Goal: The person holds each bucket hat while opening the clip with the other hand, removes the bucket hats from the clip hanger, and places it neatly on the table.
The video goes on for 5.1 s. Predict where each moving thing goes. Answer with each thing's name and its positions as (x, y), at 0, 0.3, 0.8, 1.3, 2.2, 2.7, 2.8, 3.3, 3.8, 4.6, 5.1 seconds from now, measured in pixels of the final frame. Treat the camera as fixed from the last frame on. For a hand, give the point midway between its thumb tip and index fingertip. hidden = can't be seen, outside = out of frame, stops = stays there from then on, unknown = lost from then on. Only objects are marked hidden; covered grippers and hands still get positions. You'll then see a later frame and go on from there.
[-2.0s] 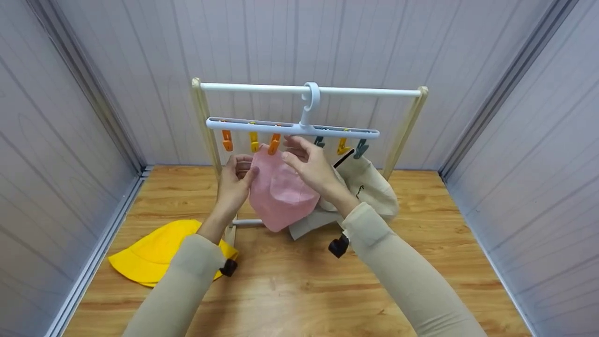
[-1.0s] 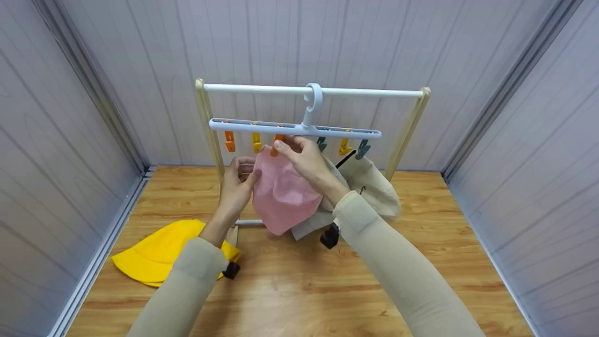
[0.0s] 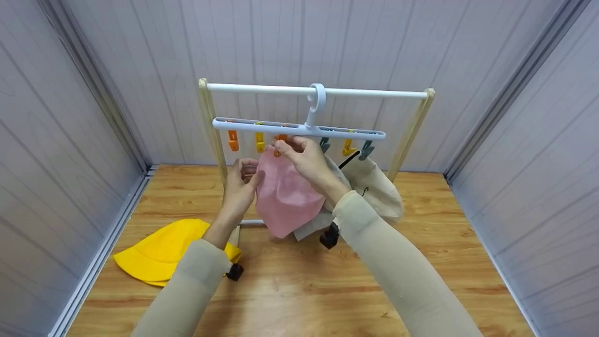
pink bucket hat: (286, 195) (288, 196) (290, 197) (289, 199) (290, 201) (290, 202) (289, 202) (288, 204) stops
left hand: (258, 166) (259, 167) (262, 169) (261, 174) (262, 176) (263, 177) (263, 177) (262, 180) (262, 182) (261, 186) (261, 187)

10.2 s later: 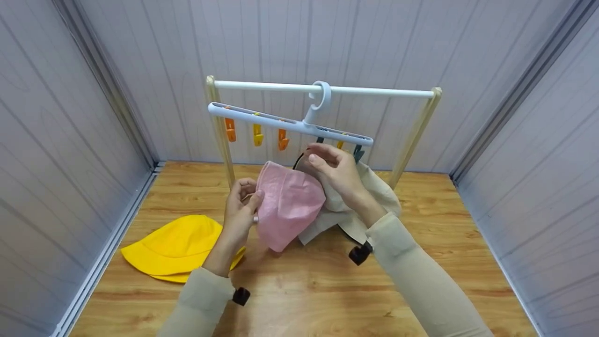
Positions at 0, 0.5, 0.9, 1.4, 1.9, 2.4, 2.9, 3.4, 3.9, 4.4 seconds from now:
pink bucket hat: (288, 204) (290, 205) (292, 205) (292, 206) (293, 207) (293, 209) (292, 211) (287, 217) (283, 222) (282, 227)
left hand: (256, 186) (258, 186) (259, 187) (259, 188) (259, 189) (259, 190) (255, 192) (244, 198) (238, 208) (235, 218)
right hand: (306, 150) (327, 169) (335, 190) (329, 212) (318, 221) (313, 226) (316, 230) (318, 230) stops

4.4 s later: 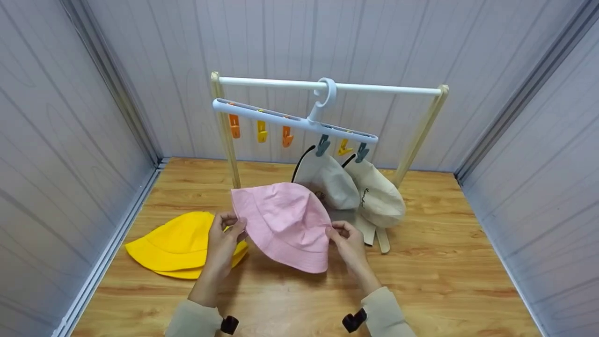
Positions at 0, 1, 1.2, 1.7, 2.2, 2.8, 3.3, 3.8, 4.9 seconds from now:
pink bucket hat: (285, 225) (280, 233) (279, 235) (278, 238) (275, 240) (275, 239) (275, 241) stops
left hand: (239, 215) (232, 236) (231, 239) (230, 245) (230, 250) (231, 251) (231, 252) (232, 254) (229, 259)
right hand: (324, 226) (316, 221) (314, 221) (309, 221) (305, 221) (303, 217) (304, 218) (303, 222) (300, 226)

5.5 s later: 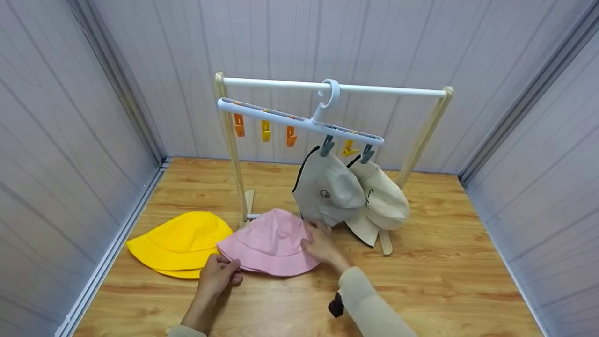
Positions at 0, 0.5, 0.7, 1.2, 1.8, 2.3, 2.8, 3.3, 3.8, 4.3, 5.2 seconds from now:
pink bucket hat: (273, 243) (275, 244) (289, 244) stops
left hand: (230, 259) (225, 257) (224, 254) (228, 237) (247, 210) (277, 185) (295, 171) (302, 166) stops
right hand: (301, 228) (305, 226) (309, 222) (326, 202) (342, 175) (343, 164) (345, 159) (343, 157) (340, 156) (333, 149) (326, 138)

